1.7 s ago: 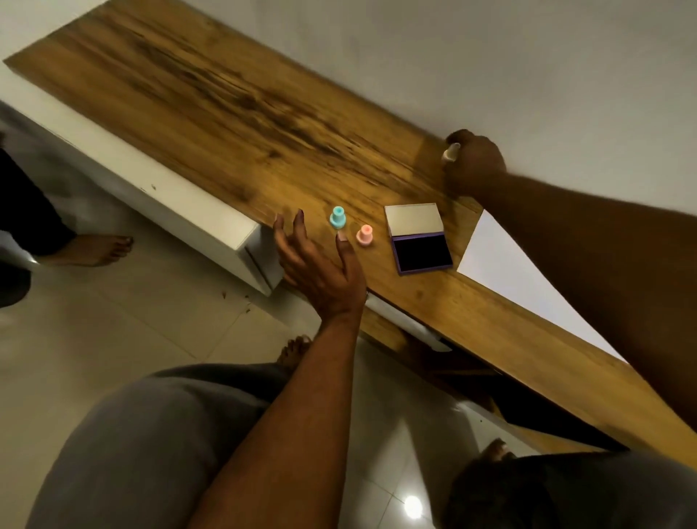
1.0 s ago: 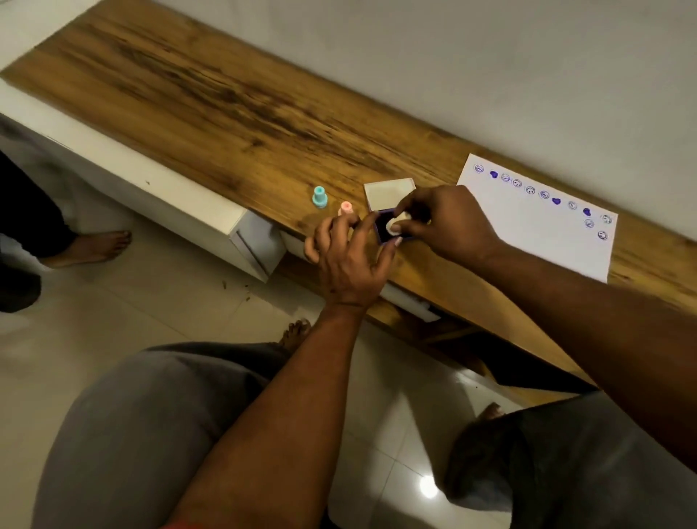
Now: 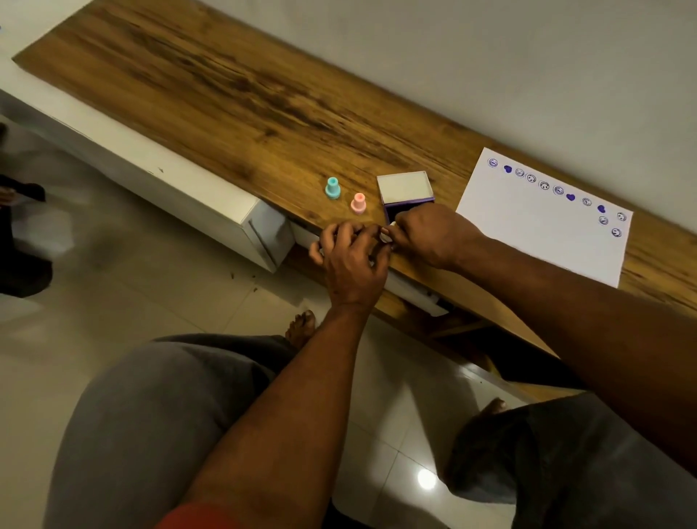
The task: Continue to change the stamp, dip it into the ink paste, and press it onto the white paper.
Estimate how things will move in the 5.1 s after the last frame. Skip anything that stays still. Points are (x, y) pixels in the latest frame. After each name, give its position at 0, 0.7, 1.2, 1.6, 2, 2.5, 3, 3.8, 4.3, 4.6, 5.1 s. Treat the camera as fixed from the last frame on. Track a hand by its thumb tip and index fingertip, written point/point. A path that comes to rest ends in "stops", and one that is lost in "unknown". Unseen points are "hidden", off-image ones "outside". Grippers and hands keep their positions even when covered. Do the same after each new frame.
cream stamp: (387, 233) (434, 230) (442, 220) (425, 152) (415, 209) (533, 186) (610, 213) (640, 160) (591, 212) (656, 190) (665, 215)
left hand: (384, 242)/(373, 232) (408, 239)/(379, 216) (415, 226)/(393, 192) (415, 225)/(392, 197) (400, 219)/(390, 198) (491, 220)/(468, 174) (576, 257)/(554, 222) (576, 257)/(554, 224) (580, 257)/(554, 227) (576, 257)/(553, 227) (578, 255)/(556, 222)
right hand: (389, 228)/(402, 233) (430, 226)/(440, 228) (438, 218)/(457, 231) (423, 159)/(439, 166) (421, 227)/(428, 214) (545, 178)/(531, 201) (617, 204)/(603, 237) (652, 148)/(660, 173) (600, 205)/(609, 216) (667, 185)/(630, 204) (675, 214)/(637, 227)

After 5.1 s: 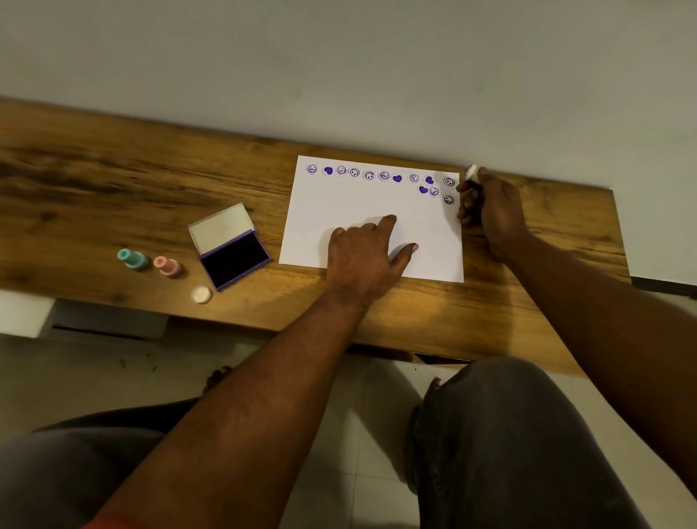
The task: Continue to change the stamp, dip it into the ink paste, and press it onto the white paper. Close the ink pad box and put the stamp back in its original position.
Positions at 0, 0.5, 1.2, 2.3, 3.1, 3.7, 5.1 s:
cream stamp: (473, 173) (456, 177) (193, 276) hidden (173, 287) stops
purple ink pad box with white lid: (229, 247) (229, 247) (229, 247) (229, 247) (223, 247) (222, 251) (224, 267)
left hand: (412, 239)/(387, 210) (379, 253)/(364, 233) (204, 306)/(179, 299) (212, 303)/(189, 302) (224, 288)/(122, 301) (234, 284)/(119, 300) (235, 286)/(119, 297)
right hand: (481, 169)/(459, 191) (451, 185)/(453, 179) (189, 286)/(188, 259) (177, 296)/(174, 267) (205, 245)/(192, 202) (200, 238)/(202, 220) (232, 287)/(214, 260)

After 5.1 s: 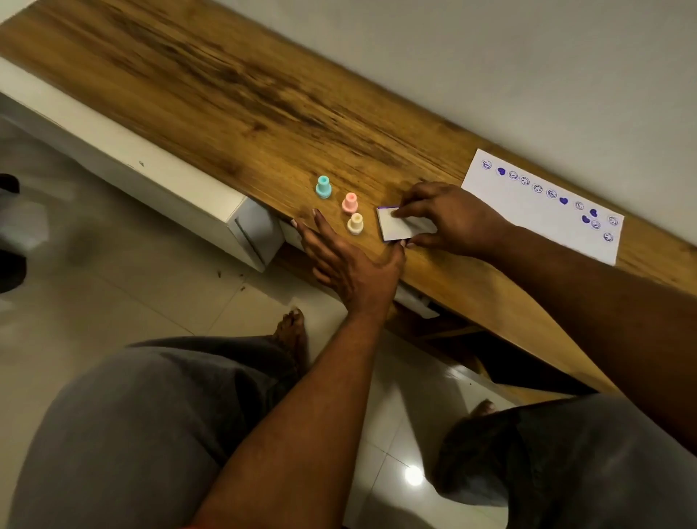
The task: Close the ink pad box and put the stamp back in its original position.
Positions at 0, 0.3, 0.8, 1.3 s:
purple ink pad box with white lid: (401, 222) (401, 223) (409, 221) (396, 209)
left hand: (406, 242)/(314, 214) (410, 243)/(316, 213) (367, 216)/(300, 204) (336, 180)/(280, 177)
right hand: (407, 241)/(394, 213) (408, 240)/(396, 213) (397, 219)/(434, 187) (375, 231)/(407, 181)

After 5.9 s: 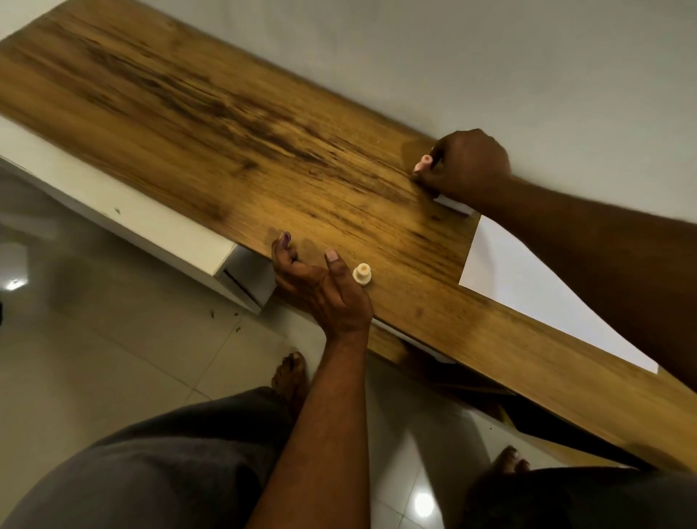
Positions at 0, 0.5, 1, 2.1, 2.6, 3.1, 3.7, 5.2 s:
cream stamp: (362, 274) (362, 274) (362, 274) (418, 185) stops
right hand: (414, 172)/(433, 169) (418, 166)/(446, 161) (368, 281)/(355, 248) (429, 171)/(447, 173) (677, 301)/(687, 286) (673, 292)/(663, 275) (664, 288)/(668, 274) (657, 291)/(683, 264)

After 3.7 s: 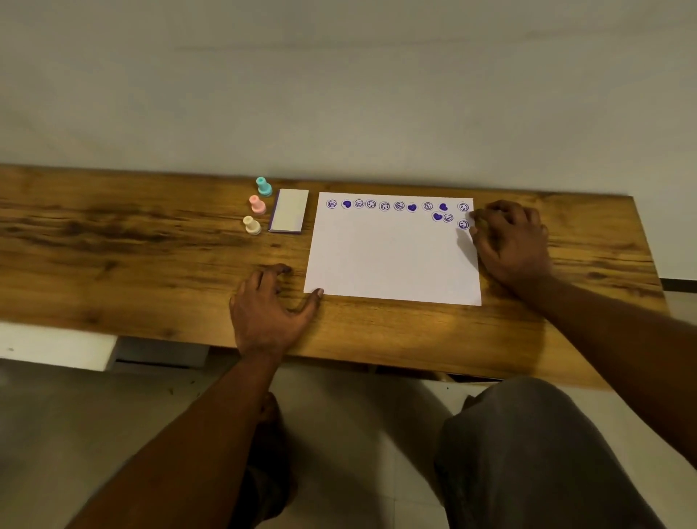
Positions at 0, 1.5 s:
right hand: (475, 227)/(480, 212) (470, 232)/(486, 200)

